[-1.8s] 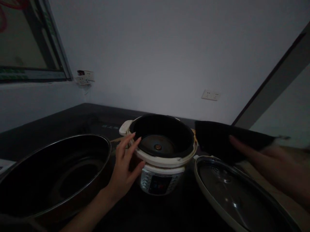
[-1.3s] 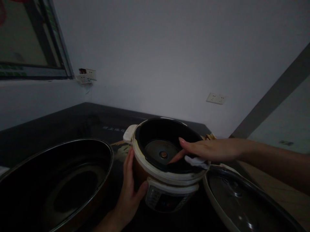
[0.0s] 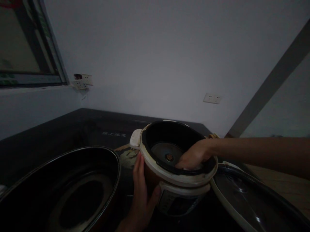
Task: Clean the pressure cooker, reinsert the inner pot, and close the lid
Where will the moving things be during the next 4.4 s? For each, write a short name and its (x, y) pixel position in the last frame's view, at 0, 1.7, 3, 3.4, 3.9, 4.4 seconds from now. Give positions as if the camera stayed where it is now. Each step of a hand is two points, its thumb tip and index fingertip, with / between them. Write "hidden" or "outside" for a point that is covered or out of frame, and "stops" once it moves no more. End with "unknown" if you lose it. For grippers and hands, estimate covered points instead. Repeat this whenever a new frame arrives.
black cleaning cloth with white tag: (193, 169) (184, 136) (187, 135) (158, 127) (178, 130) hidden
left hand: (156, 182)/(141, 158) (168, 182)/(179, 169) stops
right hand: (172, 177)/(175, 188) (188, 147)/(182, 148) (192, 143)/(185, 143) (167, 132)/(158, 139) (183, 136)/(175, 140) unknown

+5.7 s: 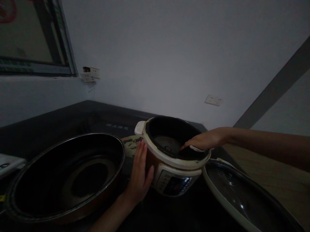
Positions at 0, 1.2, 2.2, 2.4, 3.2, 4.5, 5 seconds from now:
black cleaning cloth with white tag: (195, 151) (164, 149) (164, 149) (151, 131) hidden (166, 150) (162, 146)
right hand: (180, 148)/(184, 155) (150, 132)/(146, 151) (152, 136)/(146, 142) (147, 124)/(142, 128) unknown

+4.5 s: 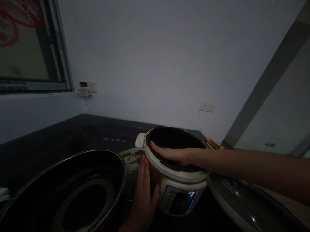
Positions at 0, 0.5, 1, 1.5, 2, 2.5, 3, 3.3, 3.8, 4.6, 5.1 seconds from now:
black cleaning cloth with white tag: (170, 163) (164, 159) (153, 138) (158, 153) (173, 157) (185, 124) (163, 127) (163, 129) (185, 132) (184, 131) (195, 139)
right hand: (152, 142)/(147, 164) (152, 151)/(151, 157) (157, 127)/(153, 133) (146, 141)/(143, 146) (165, 160)/(163, 159) (182, 126)/(181, 126) (156, 127)/(156, 127) (164, 130)/(158, 126) (189, 138)/(182, 130) (188, 133)/(185, 135) (196, 148)/(191, 138)

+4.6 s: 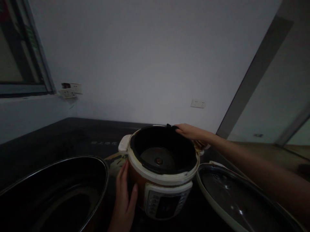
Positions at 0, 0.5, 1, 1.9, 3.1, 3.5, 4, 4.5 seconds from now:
black cleaning cloth with white tag: (172, 130) (183, 137) (180, 136) (202, 158) (126, 166) (121, 146) (126, 135) (123, 145)
right hand: (176, 131)/(173, 133) (185, 146)/(180, 136) (180, 140)/(177, 130) (196, 157)/(190, 145) (124, 175)/(119, 151) (117, 148)/(117, 143) (121, 139)/(124, 134) (121, 149)/(112, 145)

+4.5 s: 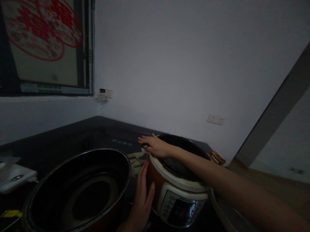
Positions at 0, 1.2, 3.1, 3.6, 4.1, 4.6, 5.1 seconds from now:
black cleaning cloth with white tag: (146, 146) hidden (161, 166) (186, 188) (169, 171) (181, 176) (162, 207)
left hand: (151, 182)/(147, 164) (151, 182)/(147, 164) (145, 176)/(145, 169) (148, 179)/(146, 168) unknown

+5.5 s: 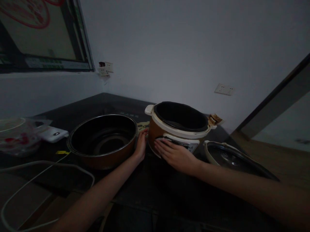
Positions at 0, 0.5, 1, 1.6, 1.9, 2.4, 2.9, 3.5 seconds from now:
black cleaning cloth with white tag: (165, 142) (163, 156) (167, 160) (166, 124) (156, 134) (156, 153) (184, 162) (174, 160)
right hand: (165, 157)/(156, 147) (163, 169)/(157, 160) (173, 173)/(164, 165) (158, 137)/(152, 124) (152, 145)/(147, 132) (158, 167)/(151, 157) (195, 171)/(186, 171) (177, 170)/(165, 165)

